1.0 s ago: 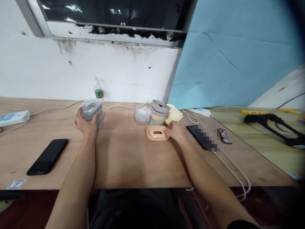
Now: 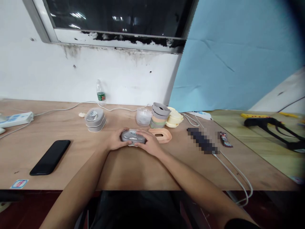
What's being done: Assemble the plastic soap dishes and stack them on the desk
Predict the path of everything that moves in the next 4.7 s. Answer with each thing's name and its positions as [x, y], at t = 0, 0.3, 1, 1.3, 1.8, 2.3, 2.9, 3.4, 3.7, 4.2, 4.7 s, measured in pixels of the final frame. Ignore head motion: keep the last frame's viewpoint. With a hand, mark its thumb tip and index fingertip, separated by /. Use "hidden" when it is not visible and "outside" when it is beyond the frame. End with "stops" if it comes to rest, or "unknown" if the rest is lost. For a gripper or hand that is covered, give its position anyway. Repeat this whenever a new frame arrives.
clear soap dish lid: [133, 134] [132, 136] [149, 128] [149, 130] [146, 112] stops
gray slotted soap tray: [133, 138] [132, 141] [134, 142] [134, 142] [134, 142] [135, 141] [138, 136] [136, 133] [131, 129] [128, 127] [132, 129]
pale yellow soap dish base: hidden [132, 147] [134, 148] [134, 148] [134, 148] [135, 148] [141, 142] [142, 141] [154, 126] [172, 125] [188, 116]
left hand: [130, 142]/[129, 129] [128, 136]/[127, 127] [133, 135]/[140, 128] [139, 136]/[140, 135] [143, 111]/[141, 109] [141, 138]/[139, 125] [138, 144]/[137, 128] [135, 135]/[135, 126] [132, 131]/[129, 122] [128, 130]/[124, 119] [133, 134]/[129, 122]
right hand: [136, 144]/[135, 132] [138, 143]/[138, 127] [160, 124]/[158, 123] [162, 122]/[160, 120] [157, 128]/[155, 126] [153, 131]/[150, 129] [149, 135]/[146, 128] [154, 133]/[153, 133] [164, 127]/[165, 123] [184, 123]/[182, 118] [197, 122]/[197, 124]

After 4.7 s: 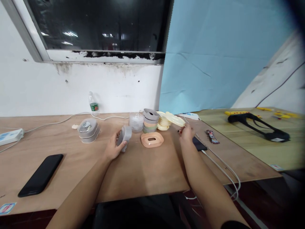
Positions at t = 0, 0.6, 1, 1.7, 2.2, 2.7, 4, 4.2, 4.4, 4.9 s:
peach slotted soap tray: [152, 140] [152, 140] [148, 141] [149, 146] stops
gray slotted soap tray: [124, 137] [125, 139] [128, 137] [148, 136] [149, 140] [150, 139] [158, 137] stops
pale yellow soap dish base: [175, 120] [166, 116] stops
clear soap dish lid: [88, 127] [88, 127] [88, 127] [88, 125] [90, 126] [118, 130] [113, 121] [118, 115] [127, 113] [137, 118]
gray slotted soap tray: [89, 132] [89, 132] [89, 132] [89, 130] [90, 130] [118, 134] [126, 143] stops
left hand: [126, 141]/[122, 130] [126, 142]/[123, 131] [129, 144]/[121, 128] [94, 127]/[83, 123] [96, 130]/[83, 125] [118, 139]/[113, 128] [107, 123]/[107, 122] [116, 118]/[111, 114] [128, 112]/[120, 109] [135, 121]/[129, 117]
right hand: [185, 124]/[185, 126] [174, 120]/[177, 119] [150, 135]/[150, 131] [156, 138]/[154, 139] [149, 143]/[152, 140] [148, 144]/[155, 141] [140, 144]/[139, 140] stops

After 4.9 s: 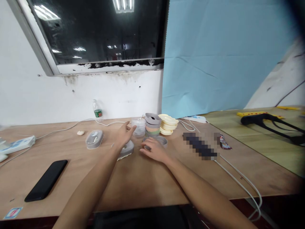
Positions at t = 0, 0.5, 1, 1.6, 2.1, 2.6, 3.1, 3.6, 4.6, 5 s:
gray slotted soap tray: [127, 148] [125, 147] [134, 145] [138, 140] [152, 141] [152, 142] [155, 142] stops
pale yellow soap dish base: [124, 156] [124, 156] [124, 156] [127, 150] [132, 150] [128, 148] stops
clear soap dish lid: [94, 138] [94, 138] [94, 138] [94, 138] [94, 138] [94, 138] [96, 135] [112, 135] [121, 133] [124, 124]
gray slotted soap tray: [94, 141] [94, 141] [94, 141] [94, 141] [94, 141] [94, 141] [95, 138] [111, 138] stops
left hand: [135, 126]/[130, 122] [128, 154]/[126, 138] [137, 154]/[126, 132] [139, 155]/[128, 132] [133, 158]/[130, 139] [117, 137]/[114, 130] [103, 140]/[92, 135] [115, 140]/[108, 133] [116, 137]/[116, 132] [122, 127]/[115, 120]
right hand: [141, 150]/[141, 146] [141, 148]/[140, 144] [138, 155]/[136, 149] [144, 149]/[142, 147] [158, 138]/[153, 139] [156, 138]/[152, 137] [153, 139]/[149, 139] stops

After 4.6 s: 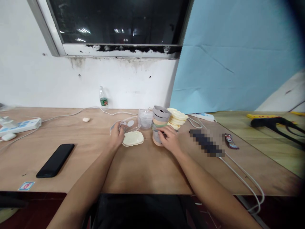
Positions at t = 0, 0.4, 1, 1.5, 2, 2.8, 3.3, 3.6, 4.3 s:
pale yellow soap dish base: [133, 139] [133, 139] [133, 139] [133, 139] [133, 139] [140, 139] [142, 141] [144, 142] [149, 136]
clear soap dish lid: [130, 124] [134, 114] [148, 111] stops
gray slotted soap tray: [114, 130] [114, 130] [114, 130] [114, 130] [114, 130] [114, 130] [114, 130] [114, 130] [123, 129]
left hand: [123, 127]/[123, 122] [131, 118]/[123, 110] [148, 110]/[140, 106] [154, 113]/[148, 110] [152, 115]/[150, 110] [141, 145]/[143, 134] [140, 148]/[141, 135] [140, 148]/[145, 137] [124, 135]/[117, 126]
right hand: [160, 133]/[157, 131] [160, 133]/[156, 131] [159, 134]/[156, 133] [160, 133]/[156, 133] [159, 133]/[155, 133] [143, 149]/[140, 149] [150, 142]/[150, 138] [146, 146]/[142, 136] [150, 143]/[150, 141]

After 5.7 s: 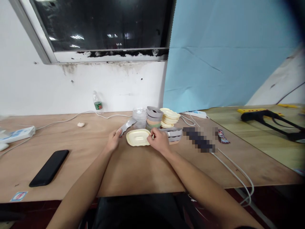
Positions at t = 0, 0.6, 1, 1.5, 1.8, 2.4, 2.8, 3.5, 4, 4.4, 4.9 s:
gray slotted soap tray: [127, 126] [133, 145] [133, 153] [133, 153] [134, 153] [121, 134] [123, 130] stops
pale yellow soap dish base: [139, 137] [139, 131] [141, 135] [142, 136] [144, 136] stops
left hand: [120, 129]/[124, 131] [128, 142]/[131, 139] [127, 150]/[131, 138] [134, 145]/[135, 137] [132, 159]/[135, 137] [121, 137]/[117, 131] [120, 131]/[116, 128] [132, 145]/[130, 141] stops
right hand: [151, 135]/[151, 135] [148, 132]/[146, 126] [151, 136]/[145, 134] [144, 141]/[144, 138] [147, 139]/[144, 135] [141, 142]/[138, 140] [137, 153]/[136, 153] stops

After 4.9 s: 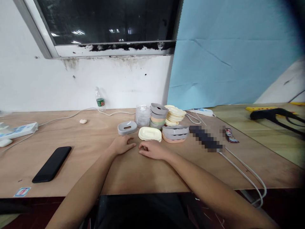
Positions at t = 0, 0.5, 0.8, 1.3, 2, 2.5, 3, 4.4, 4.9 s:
clear soap dish lid: [143, 109] [143, 109] [143, 109] [143, 109] [143, 109] [143, 109] [143, 109] [129, 124] [134, 143]
gray slotted soap tray: [127, 128] [127, 128] [127, 128] [127, 128] [128, 128] [134, 141] [132, 149] stops
pale yellow soap dish base: [150, 134] [148, 134] [148, 133] [138, 139] [131, 150] [131, 156] stops
left hand: [135, 144]/[133, 139] [135, 145]/[134, 139] [136, 145]/[134, 140] [127, 130]/[127, 129] [129, 133]/[122, 124] [131, 147]/[128, 132] [129, 164]/[130, 138] [122, 136]/[113, 122] [127, 140]/[126, 136]
right hand: [141, 153]/[140, 150] [147, 137]/[145, 134] [147, 140]/[146, 132] [139, 148]/[137, 137] [138, 147]/[135, 140] [138, 148]/[137, 131] [135, 160]/[131, 140] [141, 122]/[141, 117] [142, 137]/[140, 136]

